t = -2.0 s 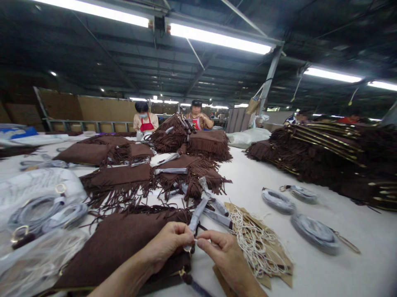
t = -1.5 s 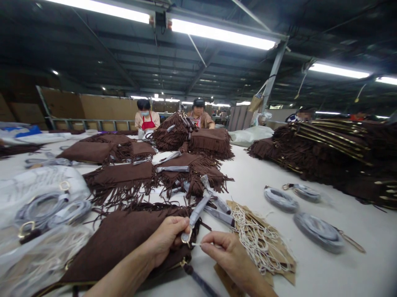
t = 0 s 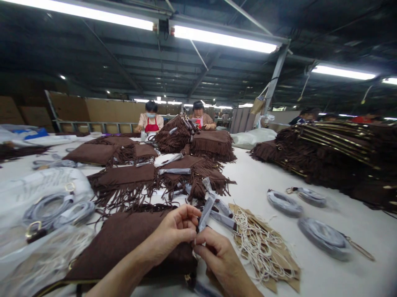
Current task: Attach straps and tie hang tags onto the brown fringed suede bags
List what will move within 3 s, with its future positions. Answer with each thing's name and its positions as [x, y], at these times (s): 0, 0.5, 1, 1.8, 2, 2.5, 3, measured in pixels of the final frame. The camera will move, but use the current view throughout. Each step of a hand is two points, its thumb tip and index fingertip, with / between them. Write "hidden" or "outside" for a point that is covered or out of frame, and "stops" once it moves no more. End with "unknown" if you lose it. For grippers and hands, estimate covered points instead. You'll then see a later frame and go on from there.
kraft hang tag with white string: [214, 279] [218, 277] [213, 274] [211, 263] [212, 255] [208, 248] [213, 247]
left hand: [197, 237]/[199, 217] [198, 251]/[196, 254] [199, 246]/[194, 249] [190, 230]/[185, 233] [187, 226]/[183, 229] [194, 236]/[192, 238] [211, 249]/[206, 254]
right hand: [195, 246]/[195, 254] [198, 236]/[199, 244] [199, 245]/[199, 245] [215, 269]/[218, 272] [217, 253]/[219, 257] [214, 243]/[210, 248] [214, 243]/[207, 250]

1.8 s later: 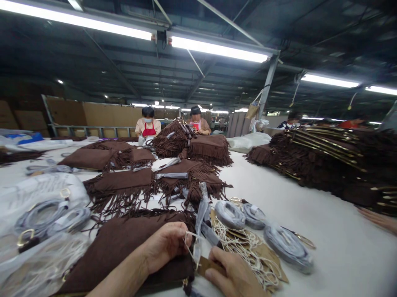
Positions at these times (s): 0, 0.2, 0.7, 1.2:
kraft hang tag with white string: [208, 267] [209, 259] [205, 251] [210, 251]
left hand: [187, 234]/[182, 237] [184, 230]/[180, 233] [191, 240]/[189, 242] [207, 253]/[202, 258]
right hand: [212, 274]/[215, 276] [214, 257]/[216, 262] [211, 247]/[207, 252] [211, 247]/[204, 254]

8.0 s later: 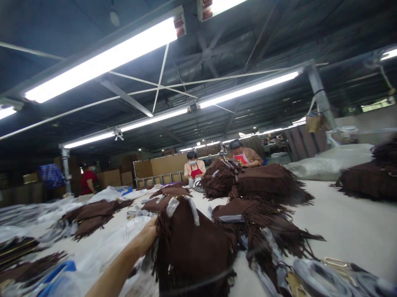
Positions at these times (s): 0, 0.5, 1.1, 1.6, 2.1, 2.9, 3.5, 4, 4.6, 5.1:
brown fringed suede bag: [194, 243] [203, 249] [206, 294] [207, 290] [203, 275] [195, 275] [194, 279] stops
kraft hang tag with white string: hidden hidden hidden hidden hidden outside [284, 254] [308, 280] outside outside
left hand: [173, 225]/[175, 218] [193, 284]/[207, 265] [206, 279]/[210, 261] outside [219, 260]/[224, 266] [234, 285]/[245, 288] outside/[259, 260] outside outside outside

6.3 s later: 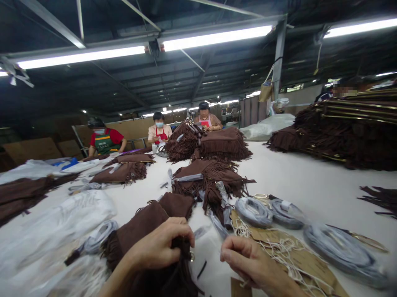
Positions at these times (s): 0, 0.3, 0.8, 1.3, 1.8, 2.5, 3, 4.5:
kraft hang tag with white string: [241, 289] [237, 284] [238, 287] [239, 289] [240, 292] [240, 292] [238, 281] hidden
left hand: [170, 255]/[192, 251] [171, 240]/[189, 233] [184, 235]/[198, 234] [185, 239]/[201, 237] [188, 243]/[202, 242] [189, 242]/[203, 239] [191, 244]/[206, 246] [195, 251]/[212, 237]
right hand: [219, 252]/[224, 262] [217, 249]/[223, 258] [214, 251]/[219, 263] [213, 251]/[219, 262] [215, 246]/[217, 258] [216, 246]/[220, 260] [222, 234]/[222, 244] [221, 255]/[220, 265]

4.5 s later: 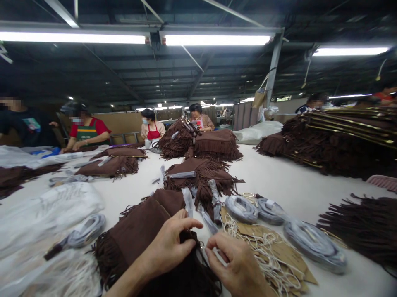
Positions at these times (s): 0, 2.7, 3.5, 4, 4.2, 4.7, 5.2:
brown fringed suede bag: [146, 239] [138, 241] [140, 238] stops
left hand: [187, 244]/[204, 230] [182, 245]/[190, 251] [184, 224]/[184, 232] [189, 215]/[187, 226] [188, 215]/[186, 225] [195, 225]/[195, 234] [203, 245]/[200, 253]
right hand: [211, 247]/[209, 256] [198, 267]/[197, 275] [205, 248]/[203, 240] [205, 242]/[203, 244] [209, 258]/[206, 249] [195, 253]/[196, 253] [203, 233]/[205, 243]

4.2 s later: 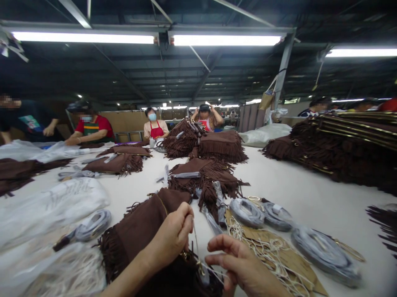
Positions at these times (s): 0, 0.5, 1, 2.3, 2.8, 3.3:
kraft hang tag with white string: hidden hidden hidden [226, 264] [224, 263] [220, 247]
left hand: [194, 215]/[191, 225] [201, 226]/[201, 235] [208, 247]/[205, 255] [201, 240]/[200, 240] [195, 230]/[193, 229] [217, 247]/[205, 251]
right hand: [214, 260]/[210, 251] [200, 255]/[201, 254] [209, 235]/[211, 244] [227, 289]/[219, 261] [220, 260]/[222, 248] [219, 239]/[217, 246]

